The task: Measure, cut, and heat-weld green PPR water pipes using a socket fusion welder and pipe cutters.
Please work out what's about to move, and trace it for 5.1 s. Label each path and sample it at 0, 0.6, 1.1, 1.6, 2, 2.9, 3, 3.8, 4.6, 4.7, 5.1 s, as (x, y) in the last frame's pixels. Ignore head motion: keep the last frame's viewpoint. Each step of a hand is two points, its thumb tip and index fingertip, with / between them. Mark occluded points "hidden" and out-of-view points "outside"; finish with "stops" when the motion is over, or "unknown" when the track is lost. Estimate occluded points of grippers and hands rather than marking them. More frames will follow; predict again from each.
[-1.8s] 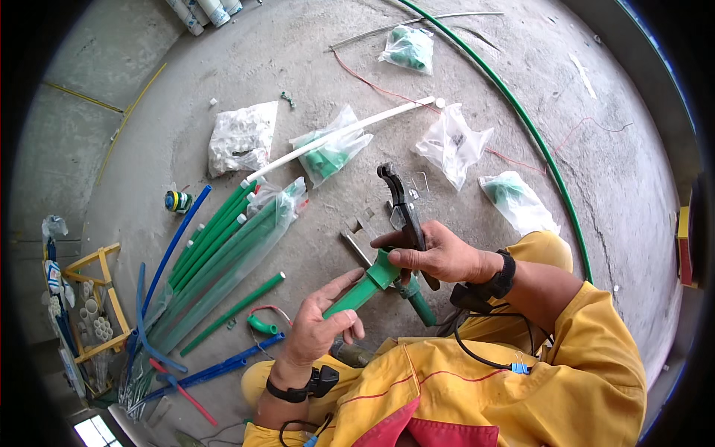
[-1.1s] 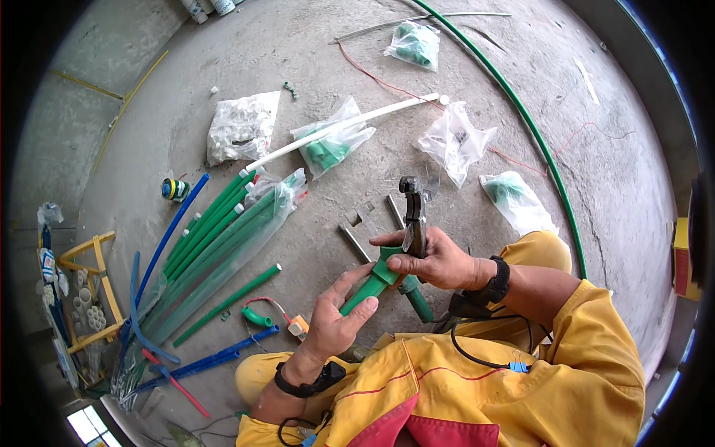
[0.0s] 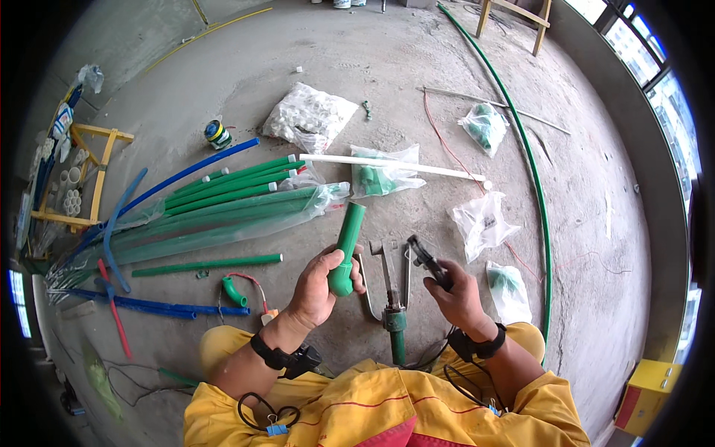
short green pipe with elbow fitting: (346, 251) (362, 259) (379, 277) (383, 275) (375, 282) (367, 282) (366, 280) (372, 271) (289, 273) (280, 273) (254, 280)
black pipe cutter: (430, 264) (381, 333) (397, 301) (395, 299) (386, 301) (375, 312) (375, 311) (389, 292) (502, 253) (484, 271) (480, 284)
long green pipe with elbow: (526, 145) (526, 145) (526, 145) (526, 145) (526, 145) (526, 145) (526, 145) (526, 145) (526, 145) (526, 145) (585, 256)
small green pipe offcut: hidden hidden hidden hidden hidden hidden hidden (376, 252) (500, 161) stops
left hand: (335, 250)/(357, 252) (352, 262)/(356, 258) (374, 291)/(372, 276) (379, 289)/(377, 275) (389, 299)/(372, 265) (383, 298)/(369, 280) (381, 296)/(368, 278) (386, 280)/(368, 263) (301, 240)/(301, 250) (287, 241)/(287, 252) (264, 247)/(266, 259)
right hand: (427, 283)/(435, 257) (383, 357)/(377, 358) (396, 323)/(390, 289) (396, 321)/(391, 285) (391, 321)/(386, 292) (388, 344)/(382, 312) (386, 344)/(383, 317) (388, 309)/(400, 302) (497, 271)/(497, 286) (480, 285)/(480, 298) (539, 296)/(540, 293)

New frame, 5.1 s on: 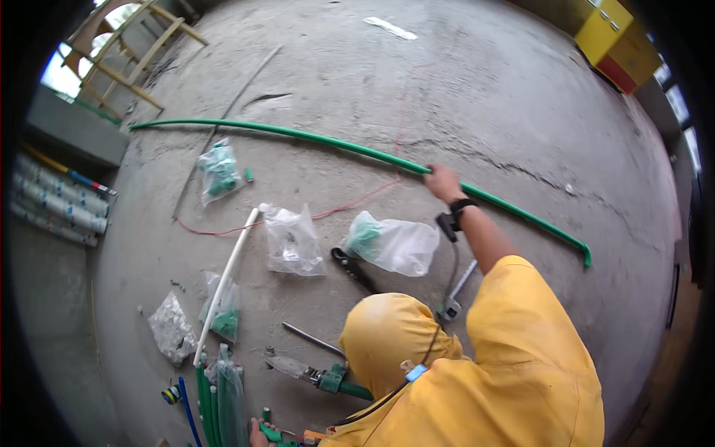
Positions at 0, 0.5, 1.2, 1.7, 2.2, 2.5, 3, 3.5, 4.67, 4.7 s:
short green pipe with elbow fitting: (270, 434) (283, 416) (264, 397) (307, 403) (376, 400) (379, 406) (400, 433) (385, 427) (437, 423) (435, 424)
long green pipe with elbow: (369, 152) (266, 148) (175, 109) hidden hidden hidden hidden (618, 305) (555, 331) (558, 347)
green socket fusion welder on metal stand: (320, 377) (320, 377) (320, 377) (320, 377) (336, 367) (363, 353) (430, 391) (431, 412) stops
left hand: (251, 415)/(261, 417) (265, 400)/(274, 400) (242, 382)/(253, 381) (294, 383)/(302, 386) (383, 375)/(381, 382) (391, 383)/(383, 385) (429, 423)/(419, 421) (391, 416)/(391, 409) (441, 415)/(446, 409) (441, 416)/(446, 411)
right hand: (431, 184)/(430, 178) (460, 208)/(469, 203) (511, 264)/(521, 274) (498, 153)/(490, 168) unknown

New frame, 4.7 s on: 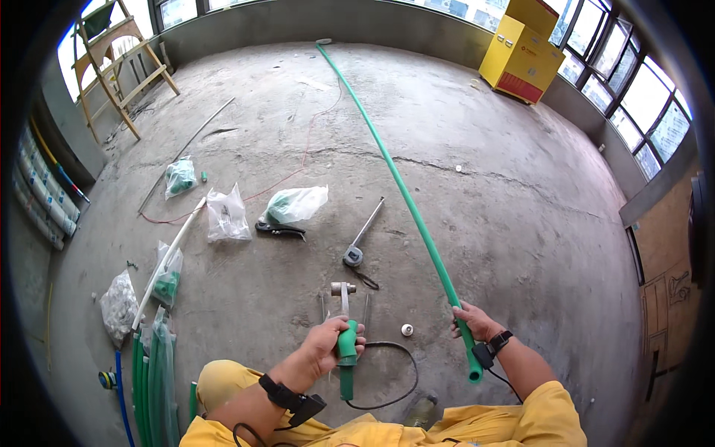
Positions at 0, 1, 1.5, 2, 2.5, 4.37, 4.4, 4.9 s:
short green pipe with elbow fitting: (347, 341) (372, 375) (368, 371) (369, 370) (370, 368) (373, 368) (373, 366) (337, 386)
long green pipe with elbow: (395, 173) (382, 230) (375, 224) (379, 229) (379, 232) (378, 249) (378, 249) (399, 232)
left hand: (349, 325)/(355, 324) (382, 380)/(381, 364) (379, 379)/(375, 363) (379, 377)/(376, 361) (380, 377)/(374, 362) (387, 376)/(378, 359) (387, 375)/(378, 358) (347, 393)/(332, 382)
right hand: (451, 325)/(449, 323) (390, 333)/(399, 322) (386, 333)/(394, 323) (393, 331)/(400, 321) (396, 331)/(403, 317) (392, 355)/(387, 362) (392, 354)/(387, 361) (423, 338)/(423, 333)

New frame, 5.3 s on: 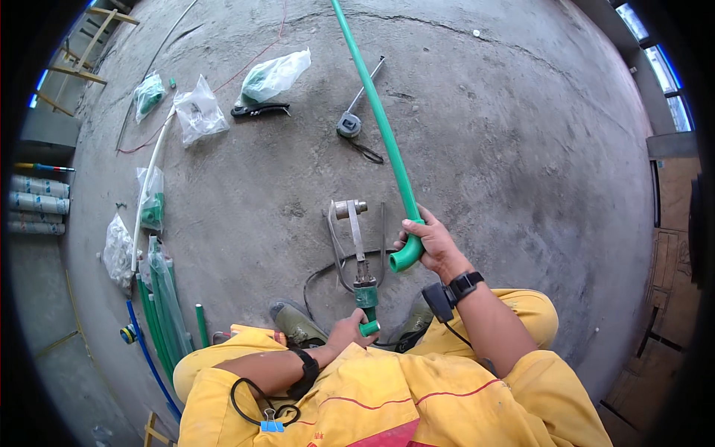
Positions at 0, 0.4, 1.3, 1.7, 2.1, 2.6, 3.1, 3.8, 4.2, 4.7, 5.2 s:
short green pipe with elbow fitting: (369, 327) (307, 230) (389, 330) (406, 338) (328, 318) (306, 263) (321, 255) (334, 255) (350, 268) (351, 290) (353, 296)
long green pipe with elbow: (379, 112) (383, 98) (353, 29) (341, 44) (306, 50) (331, 89) (315, 89) (341, 110) (363, 114) (376, 139) (383, 151)
green socket fusion welder on metal stand: (363, 279) (365, 276) (372, 278) (382, 300) (376, 298) (376, 298) (376, 298) (376, 298) (392, 306) (393, 316) (395, 316)
left hand: (378, 335)/(363, 322) (316, 243)/(307, 232) (388, 344)/(391, 327) (412, 345)/(416, 337) (341, 328)/(326, 318) (315, 271)/(305, 262) (326, 264)/(318, 256) (331, 262)/(325, 257) (351, 272)/(345, 267) (353, 292)/(348, 287) (354, 300)/(351, 293)
right hand: (407, 219)/(406, 209) (403, 214)/(407, 215) (412, 221)/(418, 223) (407, 230)/(410, 233) (364, 205)/(369, 207) (364, 191)/(368, 192) (359, 191)/(363, 191) (377, 191)/(381, 195) (403, 205)/(407, 208) (408, 225)/(411, 228) (409, 229)/(410, 232)

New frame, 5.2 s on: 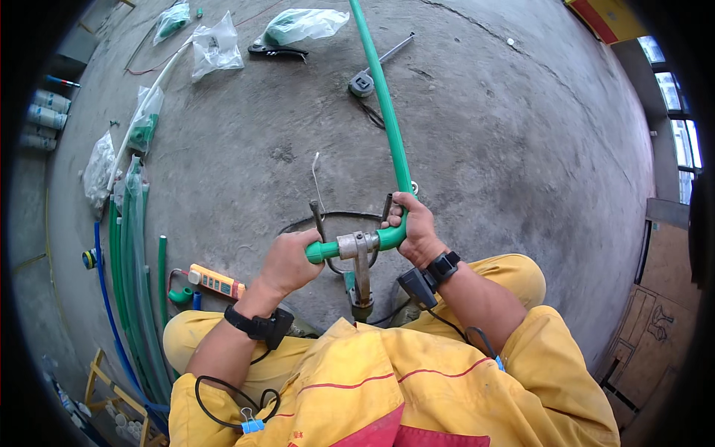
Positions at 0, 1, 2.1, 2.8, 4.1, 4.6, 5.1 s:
short green pipe with elbow fitting: (321, 251) (327, 253) (332, 250) (332, 249) (332, 243) (334, 242) (324, 244)
long green pipe with elbow: (387, 108) (389, 118) (391, 121) (393, 129) (396, 132) (394, 129) (388, 122)
left hand: (321, 257)/(319, 247) (326, 256)/(324, 247) (332, 253)/(326, 246) (332, 251)/(327, 244) (331, 247)/(329, 237) (332, 247)/(329, 235) (323, 253)/(319, 246)

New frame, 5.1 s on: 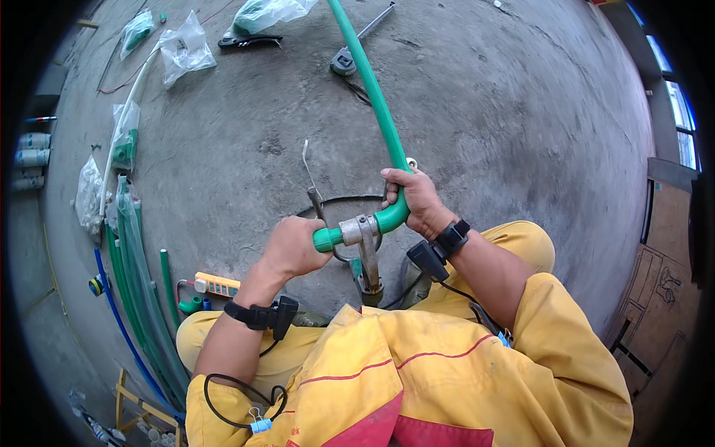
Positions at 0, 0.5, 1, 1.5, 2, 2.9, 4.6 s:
long green pipe with elbow: (378, 101) (377, 101) (381, 104) (381, 103) (383, 103) (376, 94) (370, 77)

